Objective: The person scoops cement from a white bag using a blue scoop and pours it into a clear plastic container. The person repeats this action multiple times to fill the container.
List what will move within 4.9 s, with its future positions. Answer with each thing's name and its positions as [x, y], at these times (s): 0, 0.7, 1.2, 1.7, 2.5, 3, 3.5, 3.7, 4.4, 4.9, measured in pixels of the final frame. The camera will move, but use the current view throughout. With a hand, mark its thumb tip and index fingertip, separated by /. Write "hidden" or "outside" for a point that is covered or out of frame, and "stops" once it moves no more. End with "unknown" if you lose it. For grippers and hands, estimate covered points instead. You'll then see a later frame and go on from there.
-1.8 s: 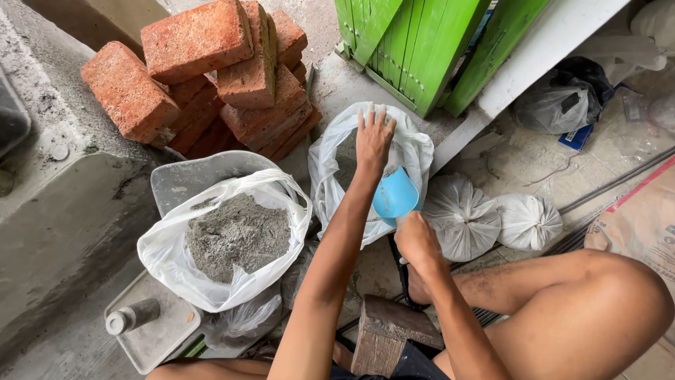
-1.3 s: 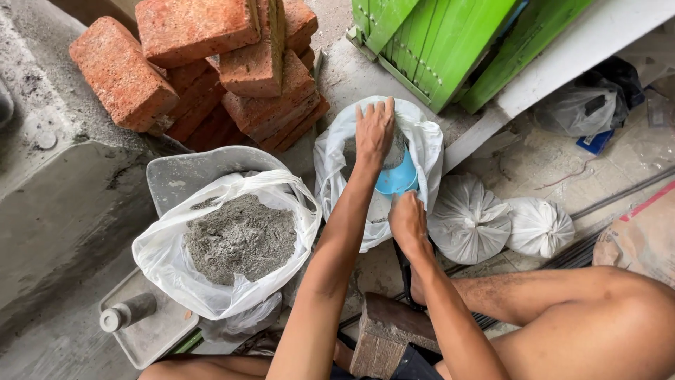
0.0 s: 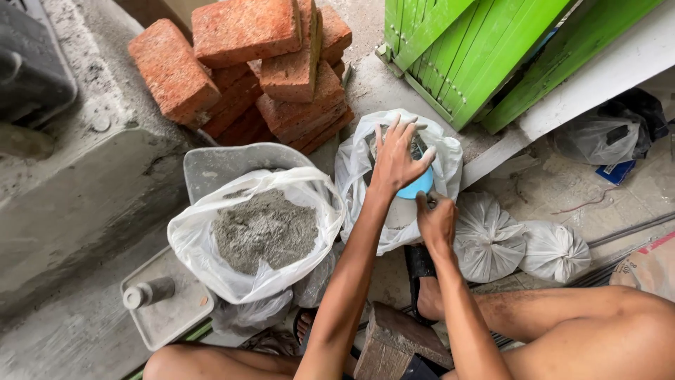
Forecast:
blue plastic scoop: [416, 177] [431, 203] [310, 228] [246, 258] [242, 234] [258, 235] [271, 219] [272, 228] [380, 193] [430, 216]
white plastic bag with loop handles: [258, 234] [258, 234] [258, 234] [257, 238] [259, 249] [288, 215] [276, 217] [270, 217] [261, 227] [261, 227]
left hand: [433, 153]/[426, 128] [356, 275]/[350, 266] [194, 283]/[191, 276] [188, 273]/[170, 264] [177, 269]/[166, 263] [208, 199]/[217, 197] [219, 174]/[212, 185] [207, 175]/[205, 184] [329, 288]/[323, 276] [402, 209]/[399, 203]
right hand: [420, 194]/[418, 212] [461, 235]/[469, 263] [348, 245]/[370, 233] [270, 272]/[299, 260] [289, 244]/[298, 223] [317, 246]/[314, 230] [328, 236]/[320, 210] [325, 238]/[320, 216] [416, 241]/[440, 248] [433, 248]/[442, 259]

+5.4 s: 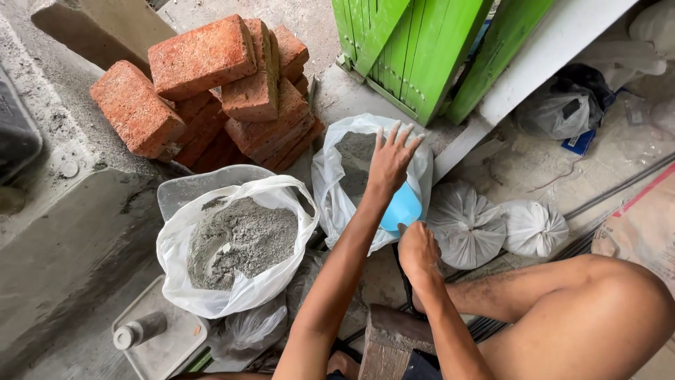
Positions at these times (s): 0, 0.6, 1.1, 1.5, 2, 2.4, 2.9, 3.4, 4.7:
blue plastic scoop: [402, 208] [395, 197] [409, 192] [404, 178] [392, 165] [385, 164] [380, 174] [375, 188] [391, 190]
white plastic cement supply bag: [369, 179] [371, 182] [372, 184] [373, 183] [373, 180] [374, 181] [376, 181] [376, 184] [369, 203]
left hand: [396, 164]/[418, 138] [386, 136]/[396, 130] [390, 146]/[399, 139] [387, 154]/[394, 149] [376, 147]/[384, 138] [370, 139]/[374, 134] [372, 129]/[378, 132] [378, 139]/[384, 131] [366, 206]/[364, 188]
right hand: [401, 222]/[410, 235] [400, 214]/[410, 224] [413, 220]/[425, 216] [402, 186]/[415, 190] [393, 171]/[400, 177] [393, 174]/[400, 177] [391, 184]/[392, 186] [375, 202]/[386, 205] [410, 212]/[413, 226]

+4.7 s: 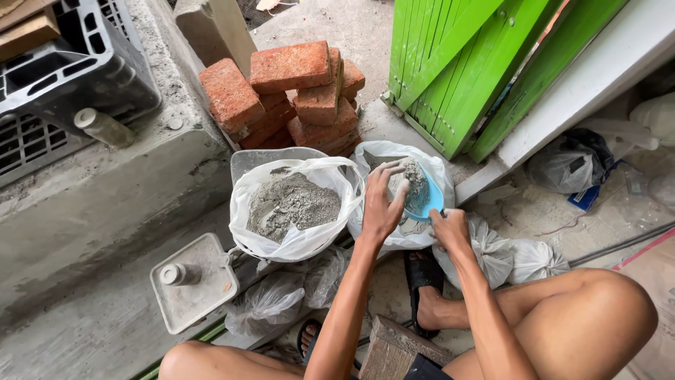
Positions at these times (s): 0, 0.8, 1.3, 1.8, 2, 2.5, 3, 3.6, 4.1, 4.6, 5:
blue plastic scoop: [419, 192] [390, 162] [316, 193] [309, 191] [307, 190] [293, 206] [291, 194] [324, 170] [411, 150] [421, 219] [429, 221]
white plastic bag with loop handles: [294, 208] [294, 208] [293, 206] [288, 208] [286, 207] [302, 196] [292, 200] stops
left hand: [407, 181]/[406, 169] [285, 202]/[284, 191] [251, 228]/[241, 231] [247, 224]/[240, 225] [247, 213]/[219, 204] [250, 180]/[245, 177] [242, 184]/[232, 181] [239, 207]/[233, 199] [378, 220]/[381, 204] [404, 206]/[410, 192] [409, 189]/[437, 165]
right hand: [432, 213]/[432, 226] [424, 181]/[441, 191] [350, 194]/[363, 208] [323, 210]/[340, 203] [322, 222]/[337, 213] [328, 230]/[334, 226] [339, 210]/[332, 219] [353, 202]/[365, 188] [431, 181]/[443, 205] [421, 243]/[433, 249] [431, 244]/[431, 259]

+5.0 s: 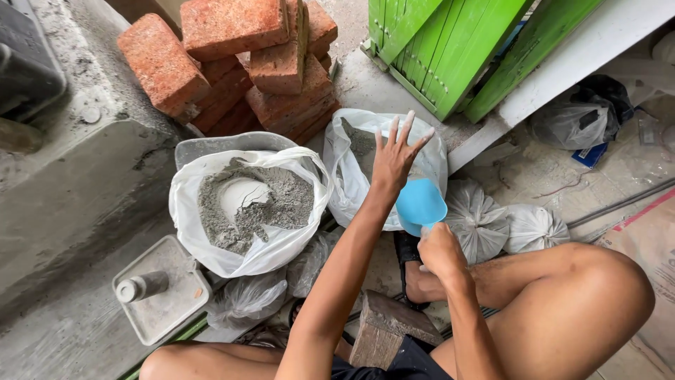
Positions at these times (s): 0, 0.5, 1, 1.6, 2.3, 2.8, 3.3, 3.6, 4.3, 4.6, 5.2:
blue plastic scoop: [421, 205] [415, 211] [409, 188] [409, 179] hidden hidden [399, 163] [405, 172] [405, 172] [336, 192] [262, 219]
left hand: [397, 167]/[429, 137] [436, 145]/[442, 138] [428, 136]/[430, 130] [425, 137]/[426, 134] [428, 139]/[433, 133] [421, 148]/[426, 132] [409, 201]/[407, 192] [383, 236]/[382, 228] [304, 258]/[298, 250] [264, 243]/[266, 239] [202, 226]/[193, 229]
right hand: [424, 232]/[423, 247] [423, 231]/[425, 247] [411, 211]/[413, 216] [404, 192]/[408, 201] [397, 171]/[404, 173] [392, 169]/[400, 178] [403, 197]/[407, 208] [418, 207]/[422, 221] [437, 217]/[465, 242] [382, 238]/[400, 225] [300, 243]/[320, 231]

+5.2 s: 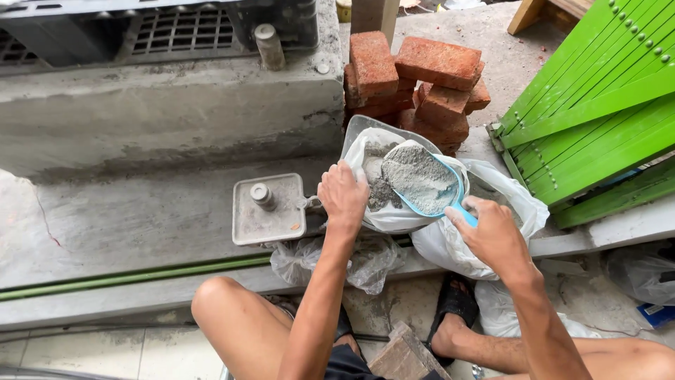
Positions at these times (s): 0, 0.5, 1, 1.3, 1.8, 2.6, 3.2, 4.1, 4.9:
blue plastic scoop: [425, 183] [421, 176] [398, 171] [395, 174] [413, 170] [461, 163] [509, 237] [507, 252] [495, 223]
left hand: [358, 171]/[347, 171] [363, 168]/[356, 169] [356, 137]/[353, 137] [356, 132]/[352, 133] [351, 146]/[339, 152] [351, 151]/[337, 146] [490, 265]/[485, 263] [513, 222]/[550, 214] [519, 231]/[522, 233]
right hand: [449, 211]/[459, 214] [432, 206]/[443, 202] [419, 214]/[422, 214] [416, 213]/[420, 210] [460, 209]/[451, 208] [490, 203]/[498, 185] [511, 266]/[507, 278] [503, 257]/[496, 274] [491, 255]/[487, 257]

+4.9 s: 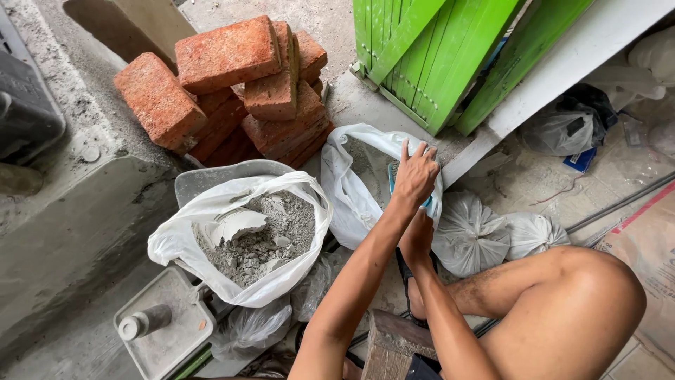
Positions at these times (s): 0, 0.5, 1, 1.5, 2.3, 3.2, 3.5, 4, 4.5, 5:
blue plastic scoop: [401, 182] [392, 168] [406, 180] [389, 191] [398, 197] [327, 216] [294, 231] [267, 256] [253, 243] [235, 239]
white plastic bag with loop handles: [248, 237] [248, 237] [248, 237] [248, 237] [248, 237] [248, 237] [252, 244] [284, 218] [278, 210] [257, 215]
left hand: [428, 173]/[432, 174] [426, 176]/[429, 176] [414, 204]/[418, 182] [357, 282]/[363, 264] [276, 307]/[266, 297] [286, 269]/[283, 260] [234, 257]/[231, 250] [194, 205]/[196, 203] [195, 194]/[195, 188] [187, 230]/[181, 227]
right hand: [412, 217]/[412, 220] [414, 188]/[417, 189] [410, 193]/[415, 193] [404, 221]/[410, 227] [420, 241]/[426, 248] [375, 260]/[388, 269] [342, 268]/[360, 270] [309, 283]/[330, 274] [290, 267]/[309, 239] [270, 261]/[290, 238]

